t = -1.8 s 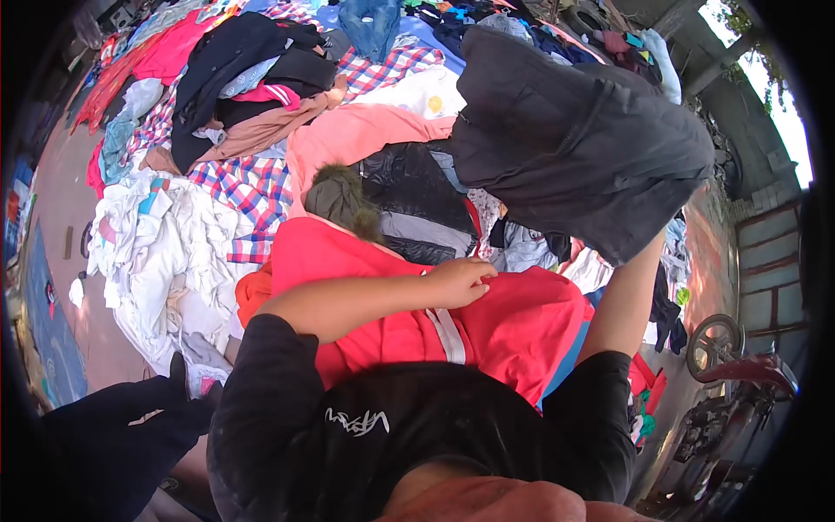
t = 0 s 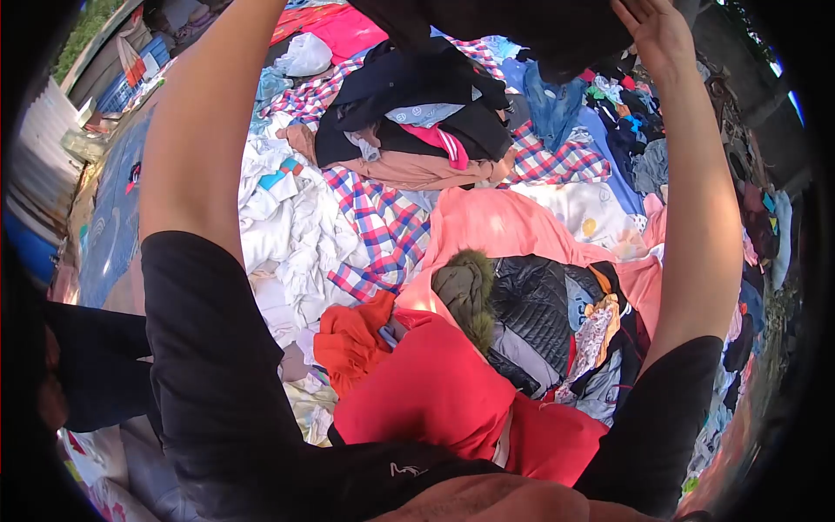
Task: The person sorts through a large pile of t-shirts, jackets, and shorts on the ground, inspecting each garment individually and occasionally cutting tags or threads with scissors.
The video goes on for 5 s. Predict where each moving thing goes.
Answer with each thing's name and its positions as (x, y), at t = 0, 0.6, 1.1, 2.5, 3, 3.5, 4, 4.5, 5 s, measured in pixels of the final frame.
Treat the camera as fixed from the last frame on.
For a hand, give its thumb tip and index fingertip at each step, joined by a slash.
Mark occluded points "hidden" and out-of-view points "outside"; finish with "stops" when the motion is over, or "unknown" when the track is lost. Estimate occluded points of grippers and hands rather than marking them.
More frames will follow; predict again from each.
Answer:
black puffer jacket with gray lining: (532, 320) (532, 320) (532, 320) (560, 323) (605, 360) (606, 365) (613, 367) (598, 373) (592, 371)

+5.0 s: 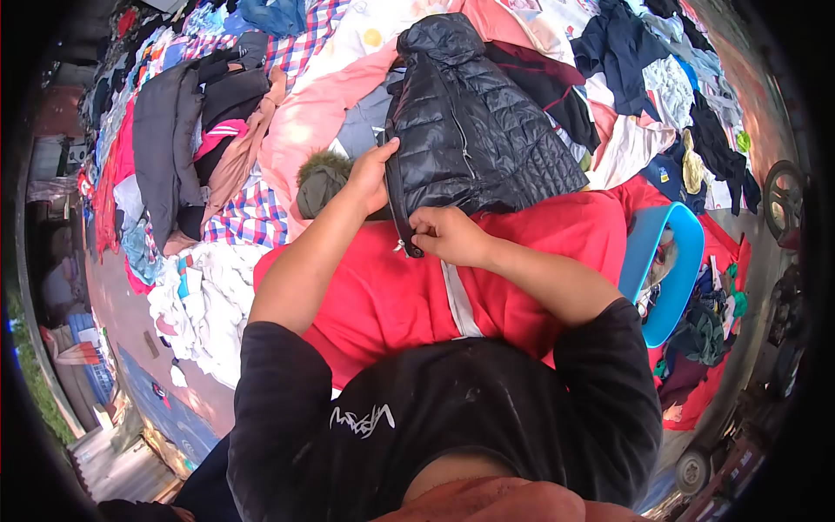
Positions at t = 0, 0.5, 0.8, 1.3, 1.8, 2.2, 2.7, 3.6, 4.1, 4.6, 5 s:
black puffer jacket with gray lining: (470, 130) (420, 131) (354, 135) (344, 121) (359, 88) (492, 59) (586, 80) (615, 169) (609, 235) (401, 295) (329, 251)
orange-handled scissors: hidden hidden hidden hidden hidden hidden (665, 271) (641, 316) (656, 330) (632, 352) (626, 333)
left hand: (400, 139)/(415, 142) (433, 190)/(437, 202) (447, 215)/(452, 222) (471, 296)/(476, 273) (457, 245)/(450, 237) (465, 212)/(454, 213) (484, 223)/(476, 222) (482, 215)/(473, 218) (483, 207)/(471, 211) (487, 204)/(476, 207) (482, 194)/(477, 200)
right hand: (418, 239)/(416, 228) (448, 189)/(445, 185) (438, 146)/(439, 147) (409, 136)/(414, 127) outside (582, 43)/(585, 54) (565, 67)/(566, 75) (634, 303)/(631, 308) (651, 305)/(650, 313) (655, 287)/(643, 279) (636, 277)/(623, 267)

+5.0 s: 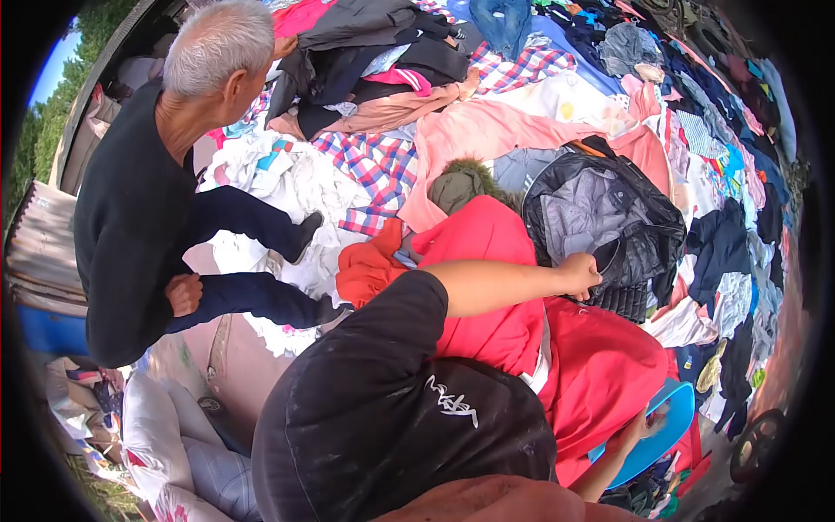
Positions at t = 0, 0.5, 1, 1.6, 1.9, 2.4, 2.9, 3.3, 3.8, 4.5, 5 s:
black puffer jacket with gray lining: (605, 228) (611, 228) (604, 225) (603, 222) (604, 221) (617, 228) (628, 237) (618, 230) (607, 226) (620, 237) (625, 243)
orange-handled scissors: (652, 418) (650, 424) (662, 406) (594, 294) (598, 298) (615, 301) (601, 321) (612, 308) (597, 303) (613, 310) (608, 318)
left hand: (599, 278)/(591, 280) (604, 268)/(596, 272) (602, 271)/(593, 272) (599, 271)/(593, 277) (605, 278)/(598, 283) (605, 269)/(602, 275) (608, 273)/(606, 280) (606, 282)/(604, 288) (604, 284)/(602, 290) (600, 293)/(597, 299) (598, 292)/(593, 298)
right hand: (651, 405)/(643, 395) (625, 418)/(626, 409) (658, 413)/(659, 408) (602, 295)/(581, 291) (605, 301)/(585, 299) (606, 305)/(586, 306) (592, 318)/(574, 328) (601, 306)/(582, 315) (598, 303)/(583, 314) (602, 306)/(583, 314) (599, 309)/(579, 321)

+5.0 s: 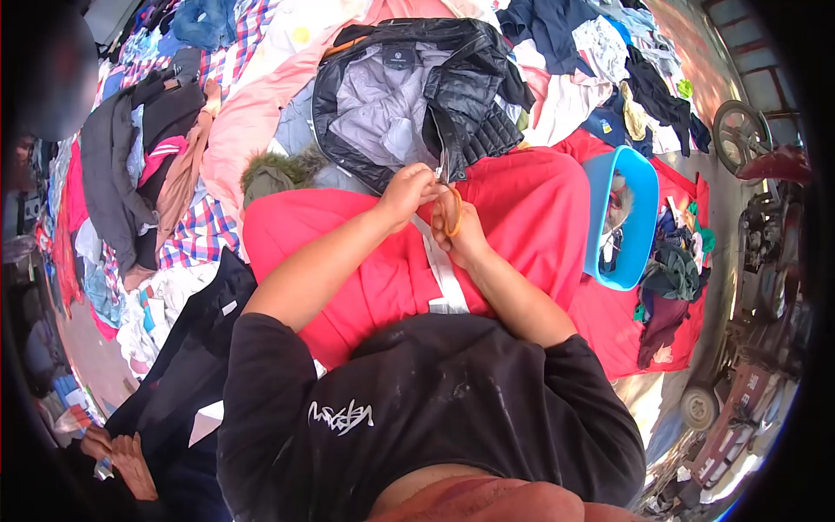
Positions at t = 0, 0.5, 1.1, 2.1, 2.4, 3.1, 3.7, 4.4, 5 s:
black puffer jacket with gray lining: (417, 102) (418, 103) (424, 104) (420, 101) (418, 102) (419, 105) (416, 105) (414, 100) (378, 110)
orange-handled scissors: (449, 198) (442, 206) (437, 224) (436, 220) (440, 212) (439, 220) (434, 187) (452, 76) (459, 110)
left hand: (433, 169)/(435, 178) (431, 181)/(428, 181) (420, 180)/(418, 189) (413, 171)/(417, 177) (418, 178)/(423, 183) (416, 174)/(421, 180) (412, 181)/(415, 188) (405, 207)/(404, 217) (391, 197)/(380, 186)
right hand: (446, 186)/(438, 213) (438, 195)/(432, 222) (433, 212)/(430, 239) (432, 210)/(428, 238) (437, 204)/(432, 229) (435, 211)/(430, 238) (429, 177)/(425, 202) (448, 58)/(450, 76) (447, 90)/(450, 116)

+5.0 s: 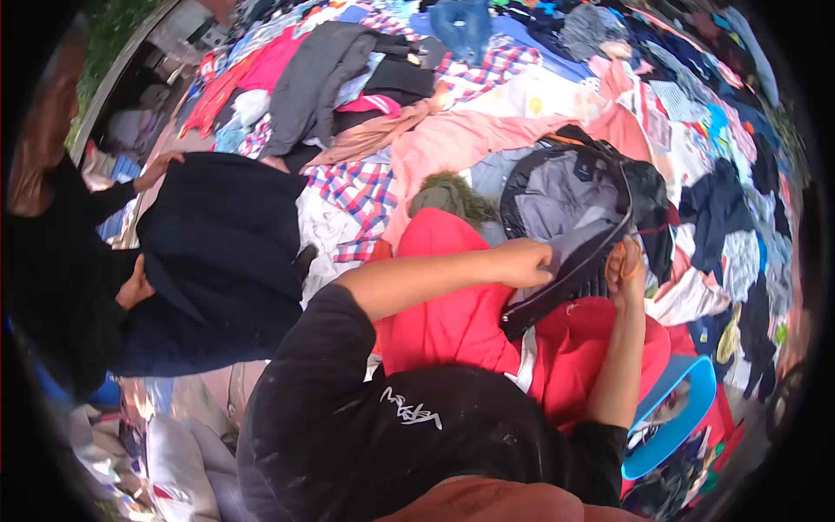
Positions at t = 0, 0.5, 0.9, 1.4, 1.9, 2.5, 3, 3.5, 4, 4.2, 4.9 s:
black puffer jacket with gray lining: (581, 215) (576, 224) (575, 230) (575, 233) (574, 233) (574, 230) (574, 230) (578, 230) (578, 223) stops
orange-handled scissors: (628, 253) (588, 282) (589, 289) (594, 287) (588, 268) (594, 218) (608, 196) (619, 221) (605, 283) (627, 306) (682, 336)
thin black zipper strip: hidden hidden hidden hidden hidden (581, 235) (587, 233) (594, 254) (584, 300) (562, 293) (631, 317)
left hand: (549, 279)/(545, 267) (589, 253)/(583, 264) (585, 244)/(585, 255) (582, 250)/(582, 261) (575, 248)/(574, 257) (572, 255)/(578, 265) (573, 262)/(577, 274) (569, 300)/(566, 309) (598, 263)/(597, 262) (601, 244)/(603, 250) (616, 257)/(607, 263)
right hand: (630, 234)/(619, 253) (586, 267)/(581, 286) (588, 277)/(579, 298) (590, 277)/(584, 298) (587, 256)/(582, 280) (592, 205)/(589, 226) (607, 182)/(602, 202) (617, 209)/(611, 229) (601, 282)/(590, 278) (607, 306)/(610, 294) (663, 328)/(673, 324)

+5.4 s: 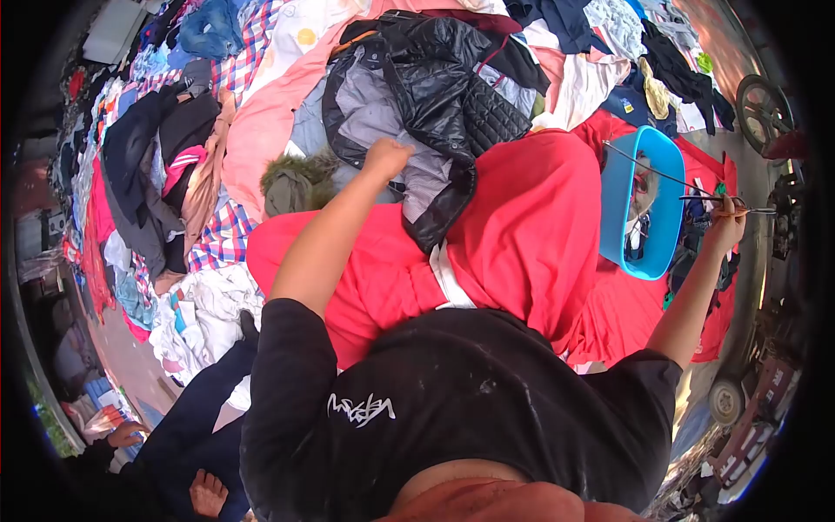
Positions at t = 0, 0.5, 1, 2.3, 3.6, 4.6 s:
black puffer jacket with gray lining: (424, 115) (422, 110) (409, 121) (404, 117) (392, 101) (401, 109)
orange-handled scissors: (733, 210) (674, 185) (626, 113) (679, 199) (469, 101) (463, 172)
thin black zipper strip: (659, 172) (640, 173) hidden (647, 194) hidden hidden
left hand: (415, 149)/(402, 158) (429, 131)/(426, 137) (324, 129)/(314, 135) (400, 157)/(390, 149) (382, 120)/(369, 130) (423, 128)/(422, 130)
right hand: (726, 195)/(729, 199) (662, 178)/(666, 178) (612, 121)/(617, 119) (675, 202)/(682, 203) (449, 115)/(459, 102) (444, 161)/(454, 185)

